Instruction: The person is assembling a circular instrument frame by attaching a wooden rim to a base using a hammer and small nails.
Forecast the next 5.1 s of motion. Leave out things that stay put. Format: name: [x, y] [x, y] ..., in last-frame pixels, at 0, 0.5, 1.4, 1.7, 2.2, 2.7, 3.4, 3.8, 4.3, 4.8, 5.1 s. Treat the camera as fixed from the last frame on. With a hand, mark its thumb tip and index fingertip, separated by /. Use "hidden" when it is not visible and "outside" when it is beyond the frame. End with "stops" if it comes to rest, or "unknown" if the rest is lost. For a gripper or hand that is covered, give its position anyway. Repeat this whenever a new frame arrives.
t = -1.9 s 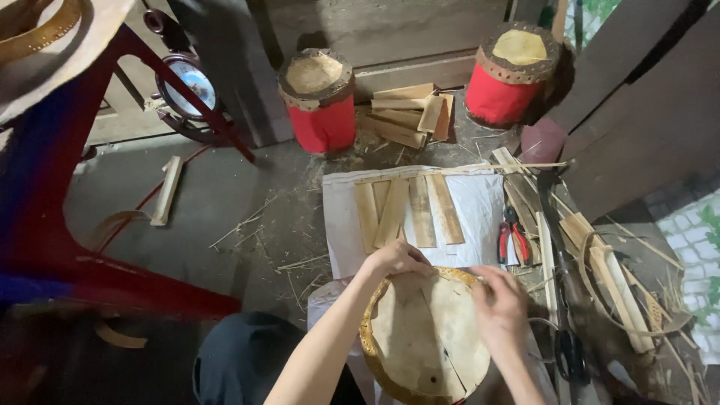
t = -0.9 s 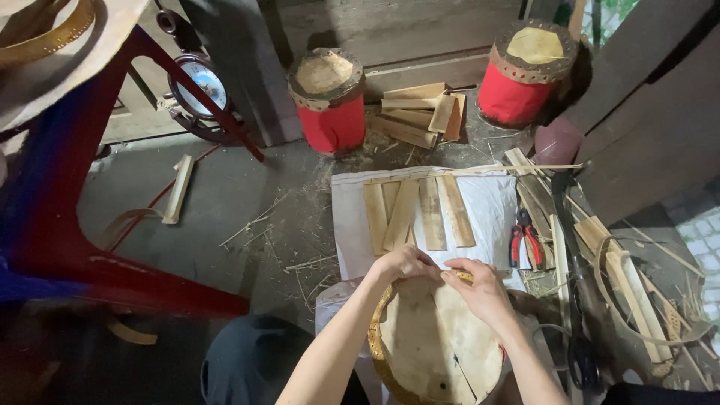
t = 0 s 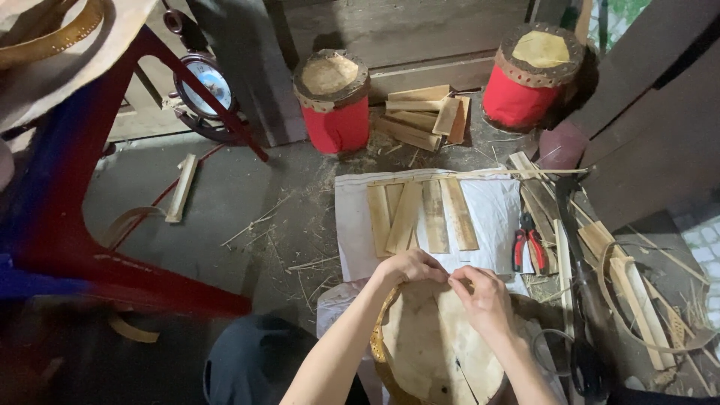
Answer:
golden perforated rim strip: [448, 279] [449, 280] [436, 280] [437, 280] [438, 279] [436, 279] [448, 282] [398, 287] [396, 293] stops
left hand: [444, 278]/[445, 277] [445, 279]/[445, 279] [421, 279]/[426, 271] [422, 278]/[428, 271] [422, 280]/[429, 272] [421, 276]/[432, 277] [444, 278]/[444, 278] [447, 282]/[451, 273] [440, 288]/[451, 287] [456, 282]/[451, 281] [455, 284]/[452, 285]
right hand: [452, 282]/[453, 282] [453, 281]/[456, 288] [455, 285]/[456, 283] [455, 285]/[456, 283] [455, 284]/[457, 283] [455, 284]/[461, 287] [458, 284]/[461, 286] [487, 302]/[461, 273] [463, 288]/[461, 284] [470, 292]/[459, 283] [469, 294]/[460, 284]

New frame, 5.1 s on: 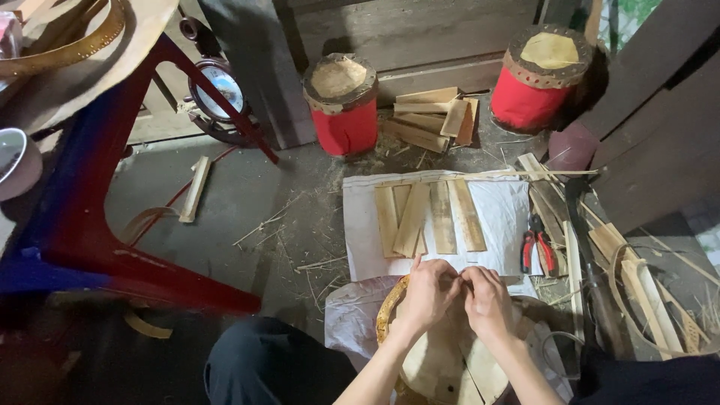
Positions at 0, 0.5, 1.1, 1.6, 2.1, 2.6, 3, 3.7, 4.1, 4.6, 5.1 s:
golden perforated rim strip: [399, 289] [400, 287] [399, 289] [399, 289] [401, 288] [439, 272] [428, 274] [446, 276] [454, 277] stops
left hand: [457, 280]/[454, 282] [460, 282]/[454, 283] [458, 281]/[454, 281] [459, 280]/[456, 281] [461, 280]/[457, 282] [405, 270]/[413, 256] [394, 294]/[395, 282] [429, 276]/[430, 268] [428, 273]/[436, 266] [428, 274]/[433, 268] [437, 273]/[438, 274]
right hand: [472, 292]/[463, 281] [474, 297]/[462, 275] [471, 290]/[464, 281] [468, 288]/[463, 279] [480, 278]/[472, 270] [465, 288]/[459, 266] [463, 286]/[456, 268] [470, 281]/[469, 281] [492, 288]/[490, 293] [490, 296]/[493, 292] [492, 298]/[490, 297]

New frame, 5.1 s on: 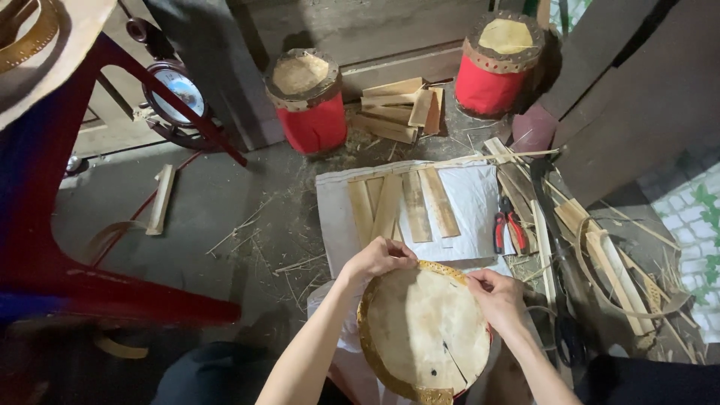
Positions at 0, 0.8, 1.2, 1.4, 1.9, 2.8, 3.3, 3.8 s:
left hand: [414, 262]/[415, 263] [421, 265]/[421, 259] [420, 264]/[421, 259] [420, 264]/[420, 258] [415, 264]/[416, 259] [432, 266]/[428, 260] stops
right hand: [468, 281]/[467, 281] [452, 272]/[452, 271] [455, 272]/[452, 276] [455, 274]/[452, 275] [454, 273]/[451, 273] [457, 274]/[453, 274] [459, 275]/[456, 276] [459, 275]/[457, 279]

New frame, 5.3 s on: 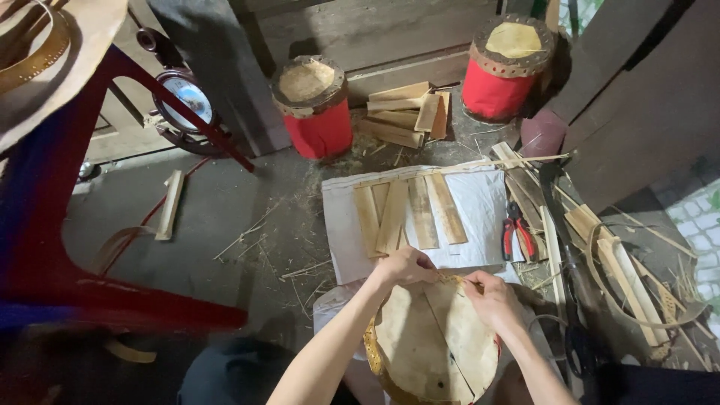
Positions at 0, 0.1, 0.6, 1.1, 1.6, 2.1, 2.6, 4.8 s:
right hand: [466, 284]/[465, 290] [466, 284]/[466, 293] [466, 283]/[462, 281] [442, 283]/[442, 282] [441, 285]/[441, 280] [443, 284]/[441, 280] [449, 285]/[445, 280] [528, 348]/[529, 377]

